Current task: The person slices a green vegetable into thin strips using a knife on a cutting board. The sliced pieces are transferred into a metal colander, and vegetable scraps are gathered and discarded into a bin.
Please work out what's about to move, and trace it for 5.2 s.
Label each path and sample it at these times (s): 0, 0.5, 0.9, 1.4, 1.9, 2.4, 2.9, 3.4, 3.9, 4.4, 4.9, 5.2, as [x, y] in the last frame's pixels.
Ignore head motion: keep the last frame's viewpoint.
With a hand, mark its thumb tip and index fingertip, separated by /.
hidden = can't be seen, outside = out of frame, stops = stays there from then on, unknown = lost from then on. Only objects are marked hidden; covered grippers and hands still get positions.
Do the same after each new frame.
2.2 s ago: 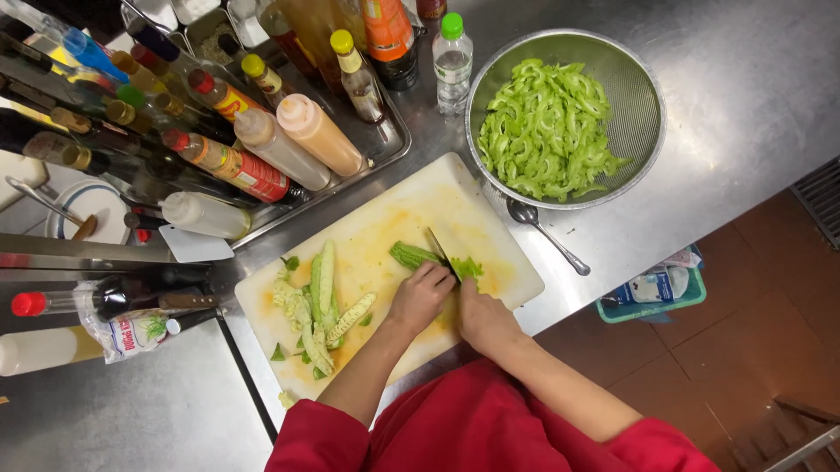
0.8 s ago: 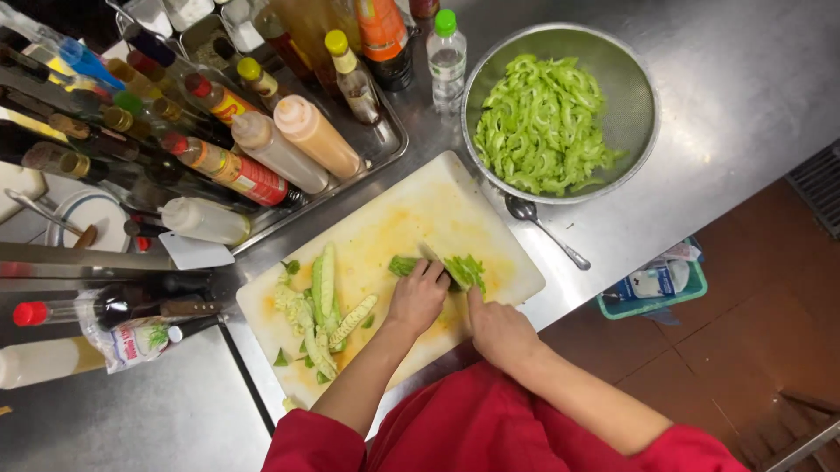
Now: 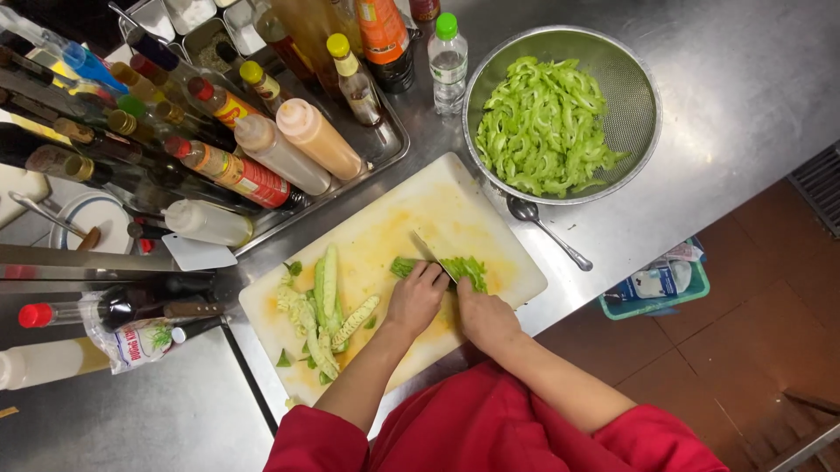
kitchen knife with dark handle: [440, 265] [440, 267] [435, 261] [440, 269] [432, 264] [430, 262] [429, 263] [431, 270] [424, 261] stops
left hand: [436, 283]/[441, 281] [435, 282]/[439, 282] [434, 280]/[438, 280] [434, 283]/[437, 282] [428, 281]/[436, 282] [427, 278]/[432, 284] [425, 281]/[427, 285] [422, 279]/[427, 282] stops
right hand: [470, 309]/[467, 301] [474, 317]/[470, 308] [466, 307]/[462, 295] [472, 320]/[468, 311] [464, 309]/[460, 301] [461, 308]/[457, 298] [458, 311]/[454, 300] [464, 320]/[461, 311] [455, 307]/[452, 296] [451, 306]/[448, 295] [454, 320]/[452, 308] [452, 314]/[448, 301]

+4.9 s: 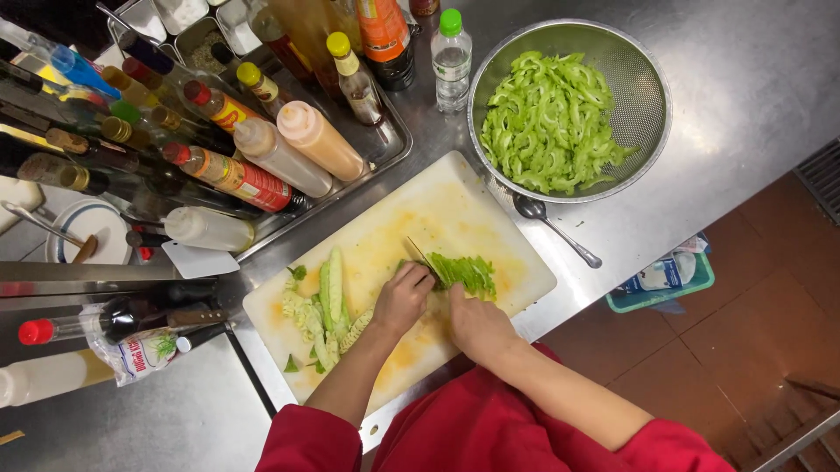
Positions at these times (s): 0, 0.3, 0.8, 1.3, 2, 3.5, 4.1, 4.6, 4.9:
kitchen knife with dark handle: [432, 267] [427, 264] [424, 261] [442, 259] [431, 276] [419, 271] [415, 272] [417, 275] [410, 271]
green bitter melon piece: [408, 266] [407, 265] [409, 263] [432, 289] [427, 286] [426, 279] [424, 280] stops
left hand: [423, 280]/[431, 283] [422, 279]/[430, 283] [426, 280]/[431, 282] [428, 291]/[427, 288] [418, 295]/[426, 289] stops
right hand: [463, 322]/[460, 309] [460, 316]/[456, 303] [457, 310]/[451, 298] [475, 302]/[472, 293] [468, 320]/[462, 311] [452, 312]/[448, 308] [450, 313]/[446, 307] [453, 320]/[448, 313] [446, 315]/[442, 307]

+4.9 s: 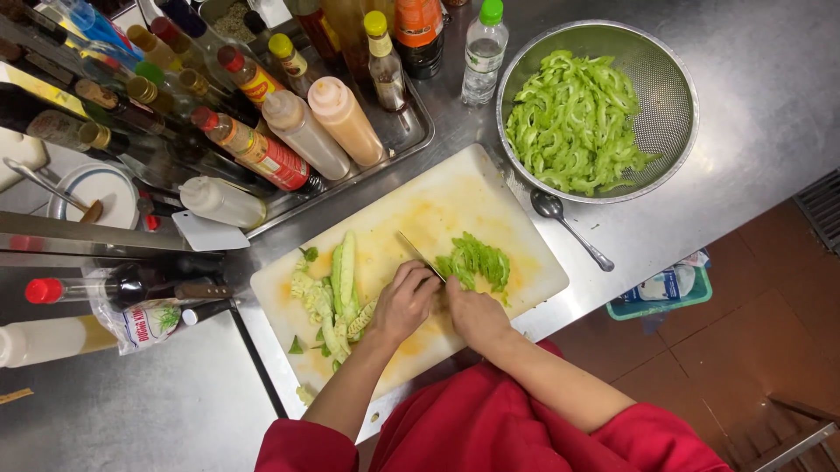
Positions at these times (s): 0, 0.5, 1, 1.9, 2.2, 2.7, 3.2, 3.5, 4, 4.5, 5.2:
kitchen knife with dark handle: [425, 261] [423, 263] [426, 268] [424, 266] [424, 269] [420, 264] [415, 262] [413, 263] [414, 264] [416, 269] [419, 277]
green bitter melon piece: [434, 271] [432, 275] [431, 273] [426, 270] [426, 273] [425, 273] [423, 269] [422, 272] [422, 273] [421, 276] [419, 280]
left hand: [429, 283]/[434, 284] [422, 283]/[429, 282] [418, 284]/[427, 283] [419, 279]/[426, 280] [417, 281]/[424, 281] [418, 282]/[424, 281] [415, 282]/[422, 282] [415, 282]/[422, 284] [413, 281]/[419, 283] [410, 283]/[416, 287] [407, 285]/[414, 289]

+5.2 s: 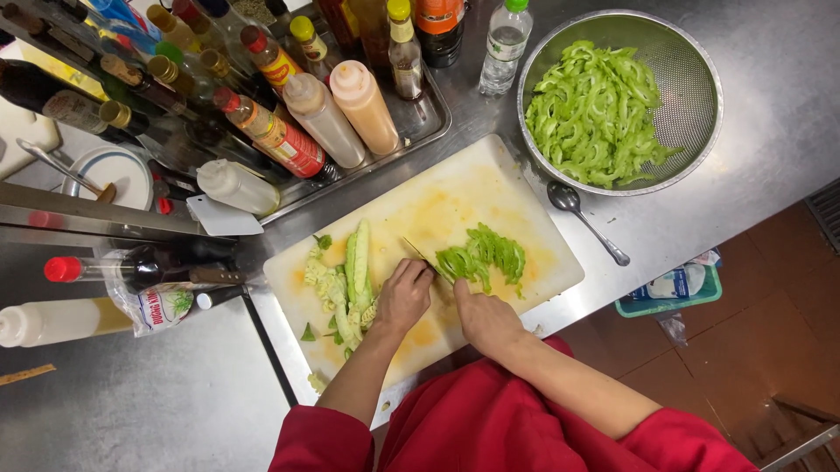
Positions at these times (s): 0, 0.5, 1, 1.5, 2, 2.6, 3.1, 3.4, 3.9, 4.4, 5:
kitchen knife with dark handle: [434, 266] [446, 263] [526, 297] [577, 281] [503, 273] [573, 247] [726, 202] [756, 169] [693, 194] [579, 228] [572, 246]
bunch of thin bitter melon slices: [484, 257] [494, 255] [511, 265] [511, 265] [502, 259] [601, 204] [705, 52] hidden hidden hidden hidden
long bitter melon half: [358, 261] [358, 261] [358, 261] [358, 261] [358, 261] [358, 261] [358, 261] [358, 261] [358, 261] [361, 266] [334, 238]
left hand: [422, 274]/[429, 278] [403, 267]/[407, 259] [491, 304]/[477, 259] [421, 283]/[414, 283] [515, 257]/[463, 227] [566, 202]/[553, 165] [677, 44]/[663, 31] [624, 61]/[621, 91] [540, 172]/[542, 164] [360, 277]/[354, 267] [341, 246]/[338, 232]
right hand: [471, 312]/[467, 306] [478, 299]/[482, 286] [548, 335]/[559, 302] [592, 300]/[583, 310] [516, 295]/[521, 295] [574, 256]/[579, 269] [731, 226]/[719, 243] [738, 211]/[740, 216] [669, 234]/[691, 233] [579, 264]/[595, 262] [575, 282]/[581, 279]

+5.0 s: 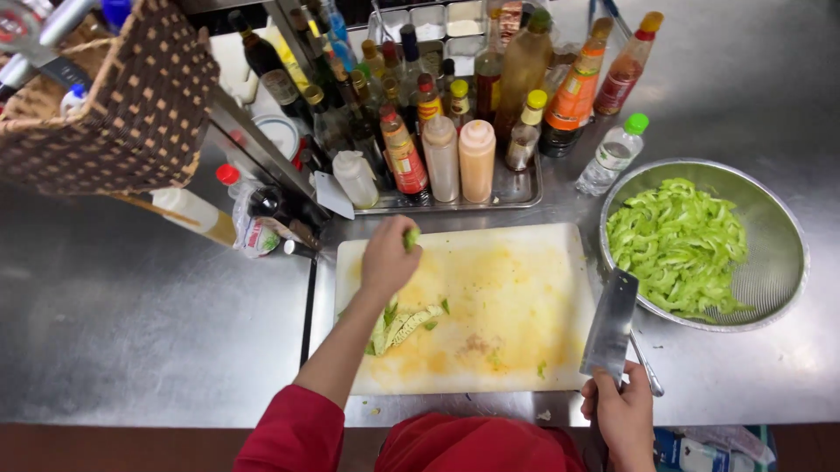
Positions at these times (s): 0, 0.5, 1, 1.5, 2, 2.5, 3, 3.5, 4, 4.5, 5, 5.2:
kitchen knife with dark handle: [608, 336] [593, 331] [562, 322] [543, 321] [540, 307] [539, 313] [536, 310] [534, 304] [532, 302] [535, 312] stops
long bitter melon half: [411, 240] [520, 310] [509, 301] [500, 296] stops
left hand: [414, 248]/[417, 235] [522, 358]/[520, 322] [517, 324]/[530, 314] [527, 328]/[525, 329] [526, 328]/[527, 329] [527, 326]/[528, 328] [522, 324]/[525, 325] [524, 325]/[530, 325] [516, 322]/[522, 323] stops
right hand: [597, 368]/[605, 370] [585, 367]/[583, 360] [569, 370]/[571, 360] [553, 387]/[555, 370] [551, 364]/[551, 350] [550, 372]/[550, 358] [552, 370]/[551, 353] [550, 359]/[548, 345] [546, 357]/[544, 345] [547, 375]/[545, 363] [545, 358]/[544, 347] [545, 363]/[543, 355]

